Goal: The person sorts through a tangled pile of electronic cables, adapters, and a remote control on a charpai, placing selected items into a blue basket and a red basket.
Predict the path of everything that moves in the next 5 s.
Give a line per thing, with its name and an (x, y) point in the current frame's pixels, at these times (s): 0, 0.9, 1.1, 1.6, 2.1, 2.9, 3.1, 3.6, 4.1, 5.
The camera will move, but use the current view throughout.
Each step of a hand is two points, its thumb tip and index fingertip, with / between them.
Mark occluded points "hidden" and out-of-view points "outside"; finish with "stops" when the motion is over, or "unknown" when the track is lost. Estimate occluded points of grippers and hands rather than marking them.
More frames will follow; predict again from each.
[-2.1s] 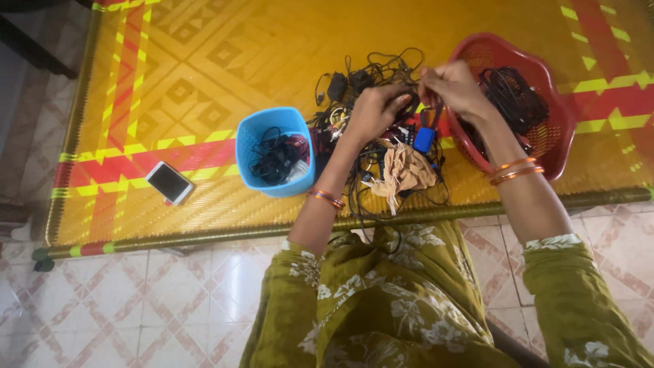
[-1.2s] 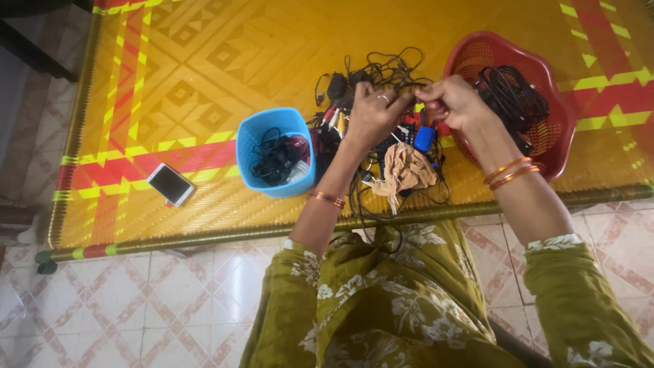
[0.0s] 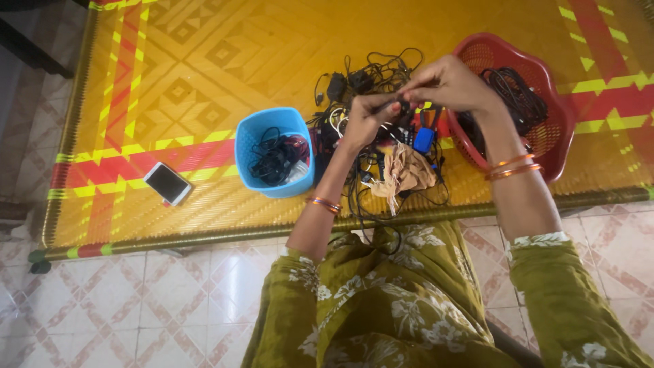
coiled black cable: (391, 105) (385, 87) (386, 78) (409, 64) (480, 72) (487, 105) (495, 98) (493, 115) stops
blue and black headphones: (423, 139) (423, 139) (423, 139) (423, 139) (423, 139) (423, 139) (423, 139) (469, 95) (461, 90) (420, 68)
left hand: (397, 105)/(401, 99) (383, 74)/(386, 72) (372, 63)/(375, 56) (397, 68)/(399, 68) (483, 77)/(477, 74) (530, 124)/(498, 127) (523, 102)/(511, 106) (435, 107)/(427, 108) (432, 118)/(427, 119) (392, 67)/(374, 68)
right hand: (411, 98)/(403, 93) (394, 85)/(390, 73) (373, 106)/(376, 81) (397, 95)/(406, 66) (477, 86)/(481, 74) (516, 98)/(518, 108) (523, 93)/(528, 98) (437, 104)/(435, 97) (432, 120)/(437, 116) (401, 89)/(401, 83)

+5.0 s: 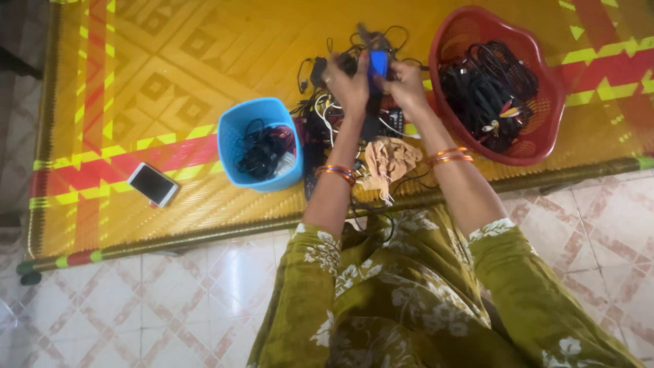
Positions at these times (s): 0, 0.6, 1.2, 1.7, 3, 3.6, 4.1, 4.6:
blue and black headphones: (378, 64) (343, 72) (351, 80) (368, 84) (370, 92) (359, 94) (347, 57) (344, 71)
beige cloth: (389, 164) (387, 164) (411, 113) (401, 71) (388, 63) (417, 34) (384, 86) (378, 79)
left hand: (366, 56)/(347, 58) (357, 82)/(339, 73) (361, 91)/(349, 84) (354, 76)/(363, 82) (378, 87)/(372, 81) (359, 74)/(364, 70) (325, 35)/(337, 37) (323, 52)/(336, 53)
right hand: (377, 77)/(376, 71) (378, 156)/(400, 143) (412, 117)/(409, 102) (406, 88)/(393, 57) (376, 70)/(373, 60) (404, 26)/(411, 23) (382, 95)/(388, 96) (373, 99)/(383, 82)

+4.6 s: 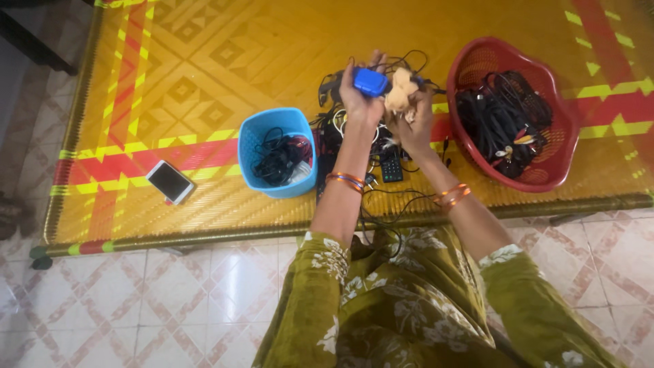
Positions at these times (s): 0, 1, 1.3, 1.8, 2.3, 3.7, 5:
blue and black headphones: (369, 82) (388, 100) (391, 111) (379, 99) (370, 78) (386, 96) (474, 105)
beige cloth: (401, 92) (410, 66) (392, 75) (432, 68) (397, 107) (424, 174) (424, 174)
left hand: (349, 63)/(362, 65) (359, 62)/(390, 84) (391, 70)/(405, 86) (370, 67)/(393, 76) (336, 58)/(363, 57) (360, 64)/(385, 69) (470, 97)/(454, 69)
right hand: (394, 111)/(405, 96) (417, 64)/(423, 44) (394, 81)/(398, 62) (420, 58)/(429, 39) (394, 114)/(406, 95) (397, 99)/(397, 102) (470, 118)/(475, 105)

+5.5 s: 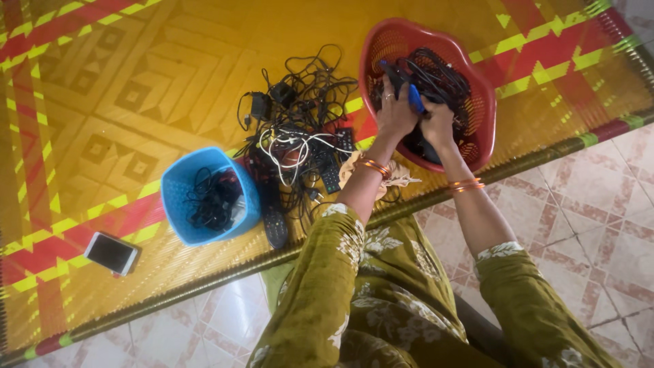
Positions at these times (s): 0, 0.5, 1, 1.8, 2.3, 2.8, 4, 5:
blue and black headphones: (414, 98) (409, 104) (412, 127) stops
beige cloth: (380, 176) (380, 176) (380, 176) (380, 176) (380, 176) (380, 176) (380, 176) (367, 167)
white cable: hidden hidden (271, 175) (237, 274) outside (254, 220) (126, 347) (313, 134)
left hand: (417, 112)/(404, 81) (407, 106)/(400, 86) (330, 136)/(321, 128) (305, 133)/(299, 120) (269, 50)/(283, 57) (238, 38)/(254, 37) (254, 86)/(272, 92) (294, 131)/(307, 132)
right hand: (422, 114)/(420, 97) (421, 113)/(422, 107) (338, 132)/(329, 126) (336, 53)/(330, 55) (301, 105)/(310, 86) (318, 122)/(321, 132) (331, 10)/(323, 40) (367, 168)/(362, 156)

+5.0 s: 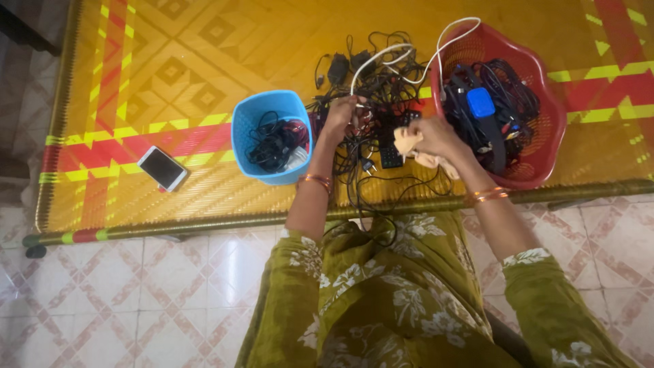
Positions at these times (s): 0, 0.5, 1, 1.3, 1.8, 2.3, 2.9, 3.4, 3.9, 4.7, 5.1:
beige cloth: (416, 145) (377, 100) (419, 113) (426, 106) (399, 107) (420, 118) (397, 97) (422, 119) (414, 123) (418, 173) (418, 173)
white cable: (409, 63) (428, 63) (400, 83) (362, 37) (362, 68) (337, 27) (361, 69) (322, 28) (303, 26) (362, 49) (375, 28)
left hand: (354, 97)/(365, 102) (356, 74)/(386, 98) (359, 64)/(363, 82) (268, 25)/(286, 37) (364, 72)/(367, 81) (271, 12)/(287, 5) (363, 74)/(368, 88) (269, 16)/(286, 26) (264, 20)/(282, 31) (343, 28)/(357, 44) (341, 41)/(351, 58)
right hand: (414, 147)/(413, 135) (374, 128)/(369, 94) (418, 95)/(417, 80) (422, 87)/(420, 87) (386, 83)/(392, 84) (410, 94)/(416, 99) (382, 78)/(393, 70) (413, 95)/(416, 97) (401, 110)/(413, 112) (393, 86)/(404, 54) (384, 100)/(379, 110)

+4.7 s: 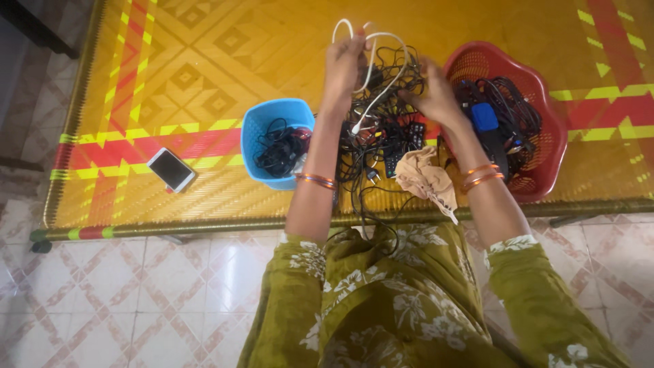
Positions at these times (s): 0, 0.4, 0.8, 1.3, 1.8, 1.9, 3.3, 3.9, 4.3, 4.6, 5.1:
white cable: (374, 56) (388, 37) (387, 57) (411, 56) (425, 49) (413, 68) (402, 114) (426, 62) (404, 96) (398, 107) (433, 75)
left hand: (357, 36)/(369, 51) (354, 49)/(363, 65) (364, 98)/(352, 100) (398, 49)/(396, 52) (410, 111)/(409, 107) (409, 106)/(402, 102) (397, 90)/(389, 97) (412, 111)/(410, 122) (395, 118)/(395, 105) (387, 109)/(382, 102) (382, 103)/(387, 100)
right hand: (403, 94)/(415, 64) (393, 107)/(387, 118) (440, 61)/(424, 76) (437, 67)/(421, 84) (412, 57)/(406, 49) (404, 81)/(398, 78) (403, 100)/(397, 120) (422, 52)/(418, 50) (398, 104)/(406, 110) (405, 106)/(410, 124) (473, 61)/(460, 77)

